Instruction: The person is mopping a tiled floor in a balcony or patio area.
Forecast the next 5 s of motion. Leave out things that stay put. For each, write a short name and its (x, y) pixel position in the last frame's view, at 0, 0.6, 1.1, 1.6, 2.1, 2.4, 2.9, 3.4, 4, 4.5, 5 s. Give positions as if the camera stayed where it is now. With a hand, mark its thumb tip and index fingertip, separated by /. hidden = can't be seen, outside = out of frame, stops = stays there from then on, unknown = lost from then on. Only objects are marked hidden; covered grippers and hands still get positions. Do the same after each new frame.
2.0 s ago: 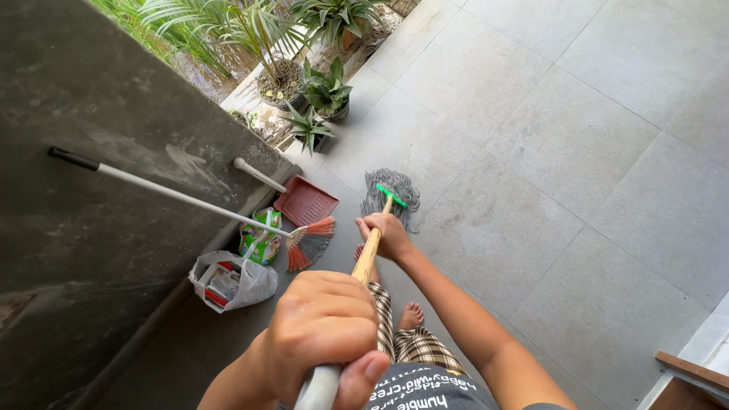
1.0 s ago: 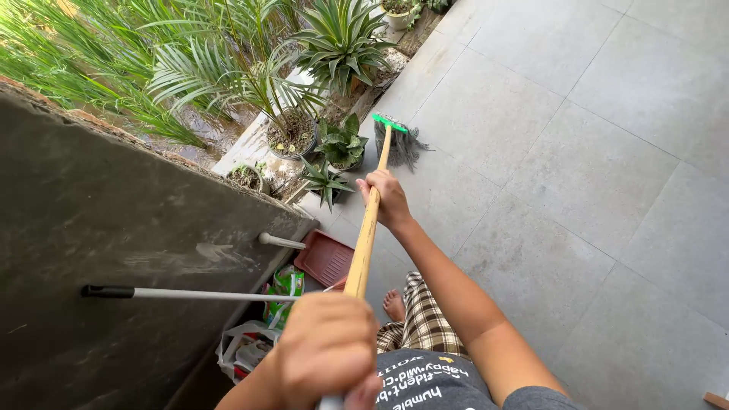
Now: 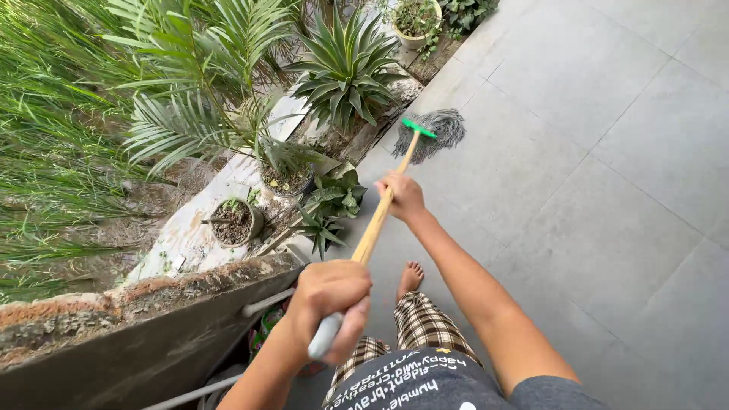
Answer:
string mop with wooden handle and green clamp: (384, 204) (399, 148) (434, 64) (390, 26) outside outside outside outside outside outside (422, 35)
left hand: (361, 309)/(342, 308) (399, 211)/(378, 210) (405, 73)/(399, 75) outside outside outside outside outside outside outside outside
right hand: (376, 185)/(383, 190) (378, 152)/(389, 165) (427, 77)/(434, 87) (367, 95)/(374, 105) (436, 27)/(444, 43) outside outside outside outside (511, 2)/outside (382, 105)/(392, 111)

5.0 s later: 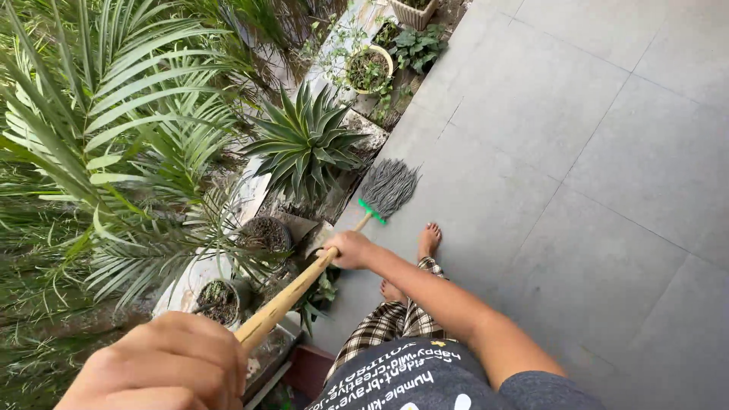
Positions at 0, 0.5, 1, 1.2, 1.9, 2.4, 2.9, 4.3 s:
string mop with wooden handle and green clamp: (326, 259) (403, 180) (496, 48) (487, 59) (344, 270) (421, 220) (541, 100) (560, 341)
left hand: outside/(171, 406) (405, 233)/(361, 250) (509, 55)/(500, 59) (484, 67)/(484, 71) outside (444, 344)/(410, 348) (563, 117)/(553, 125) outside
right hand: (320, 256)/(332, 257) (374, 191)/(388, 200) (478, 70)/(482, 72) (473, 80)/(478, 71) (326, 268)/(341, 269) (390, 218)/(401, 225) (524, 111)/(524, 106) (496, 286)/(490, 272)

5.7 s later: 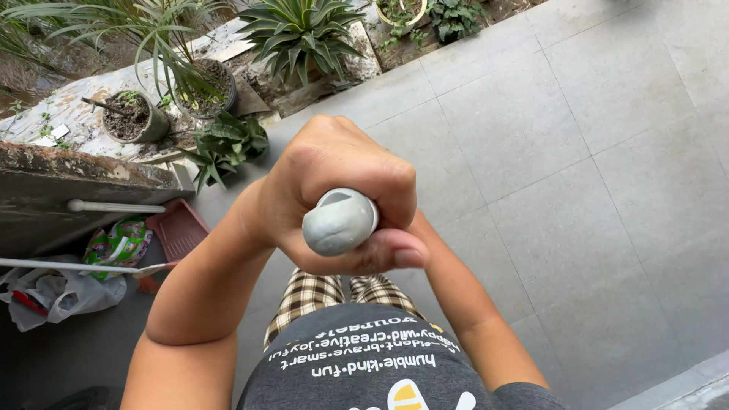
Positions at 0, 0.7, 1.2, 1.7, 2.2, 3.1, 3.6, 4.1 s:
string mop with wooden handle and green clamp: (344, 221) (337, 227) (81, 344) (176, 361) (349, 334) outside outside outside
left hand: (420, 264)/(368, 235) (220, 286)/(216, 291) outside outside outside outside outside outside
right hand: (403, 175)/(409, 177) (360, 207)/(367, 213) (148, 274)/(164, 279) (230, 286)/(245, 295) (380, 296)/(385, 297) (234, 359)/(243, 366) (418, 407)/outside (319, 372)/(318, 372)

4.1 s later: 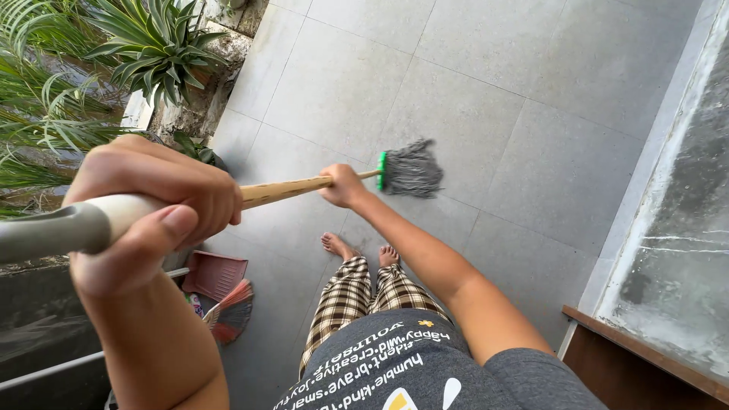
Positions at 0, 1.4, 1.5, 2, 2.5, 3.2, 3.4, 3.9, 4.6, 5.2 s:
string mop with wooden handle and green clamp: (319, 182) (361, 246) (303, 253) (238, 279) (441, 333) (362, 375) (329, 378) outside outside outside
left hand: (168, 218)/(167, 241) (214, 294)/(198, 307) (85, 352)/(66, 360) outside outside outside outside outside outside outside
right hand: (325, 186)/(325, 188) (364, 228)/(371, 231) (315, 231)/(320, 231) (248, 234)/(257, 249) (438, 285)/(440, 293) (343, 305)/(348, 307) (301, 305)/(310, 311) (388, 342)/(394, 356) (333, 374)/(339, 378) (195, 404)/(204, 409)

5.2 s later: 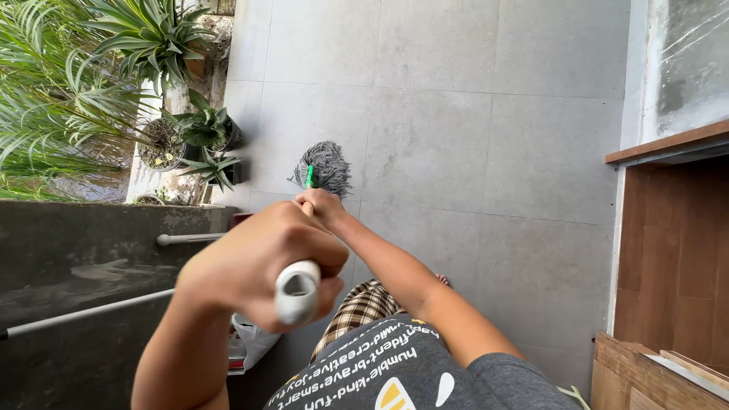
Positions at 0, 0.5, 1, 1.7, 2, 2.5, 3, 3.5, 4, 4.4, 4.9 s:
string mop with wooden handle and green clamp: (308, 208) (473, 231) (502, 258) (379, 302) (457, 310) (561, 192) (639, 299) (630, 120) (610, 16) outside outside
left hand: (323, 291)/(296, 285) (439, 322)/(426, 310) (466, 311)/(457, 313) outside outside (602, 290)/(601, 284) outside outside/(710, 194) outside/(689, 25) outside outside
right hand: (291, 199)/(300, 209) (450, 205)/(456, 218) (483, 240)/(487, 242) (342, 279)/(347, 283) (406, 268)/(418, 274) (518, 176)/(534, 158) (543, 250)/(552, 260) (558, 113)/(565, 126) (546, 41)/(553, 49) (578, 10)/(583, 35) outside

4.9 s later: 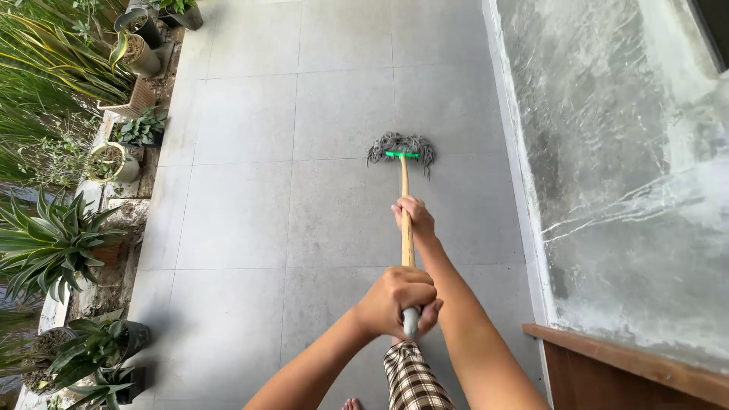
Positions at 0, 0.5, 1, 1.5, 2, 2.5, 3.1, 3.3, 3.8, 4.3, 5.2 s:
string mop with wooden handle and green clamp: (407, 224) (418, 185) (424, 101) (398, 23) outside outside outside outside outside outside outside
left hand: (436, 304)/(416, 309) (482, 211)/(449, 226) (480, 108)/(453, 113) outside outside outside outside outside outside outside outside
right hand: (394, 207)/(401, 213) (395, 189)/(405, 200) (404, 115)/(410, 128) (385, 66)/(391, 70) (400, 8)/(408, 21) outside outside outside outside outside outside

